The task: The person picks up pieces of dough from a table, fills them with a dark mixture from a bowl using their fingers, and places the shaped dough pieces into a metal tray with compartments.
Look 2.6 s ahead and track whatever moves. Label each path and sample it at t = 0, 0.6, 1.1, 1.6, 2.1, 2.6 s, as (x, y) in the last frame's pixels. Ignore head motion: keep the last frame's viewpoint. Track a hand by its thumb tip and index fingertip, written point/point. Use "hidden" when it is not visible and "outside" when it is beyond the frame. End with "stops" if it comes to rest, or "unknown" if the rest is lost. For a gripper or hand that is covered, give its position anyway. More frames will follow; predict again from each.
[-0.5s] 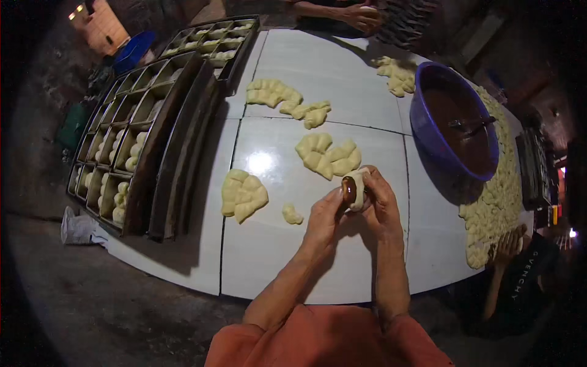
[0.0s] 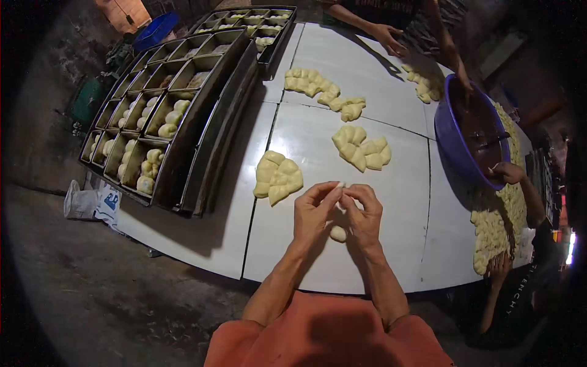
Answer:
dough piece with dark filling: (341, 191) (345, 199) (347, 218) (342, 224) hidden hidden
plain pale dough piece: (293, 180) (293, 180) (293, 180) (293, 180) (315, 187) (375, 198)
left hand: (338, 191)/(337, 183) (344, 199)/(345, 192) (348, 211)/(350, 209) (292, 189)/(293, 175) (280, 175)/(284, 160) (365, 199)/(363, 196)
right hand: (342, 197)/(342, 190) (344, 205)/(349, 196) (352, 210)/(356, 207) (344, 206)/(345, 203) (319, 188)/(324, 183) (375, 199)/(375, 190)

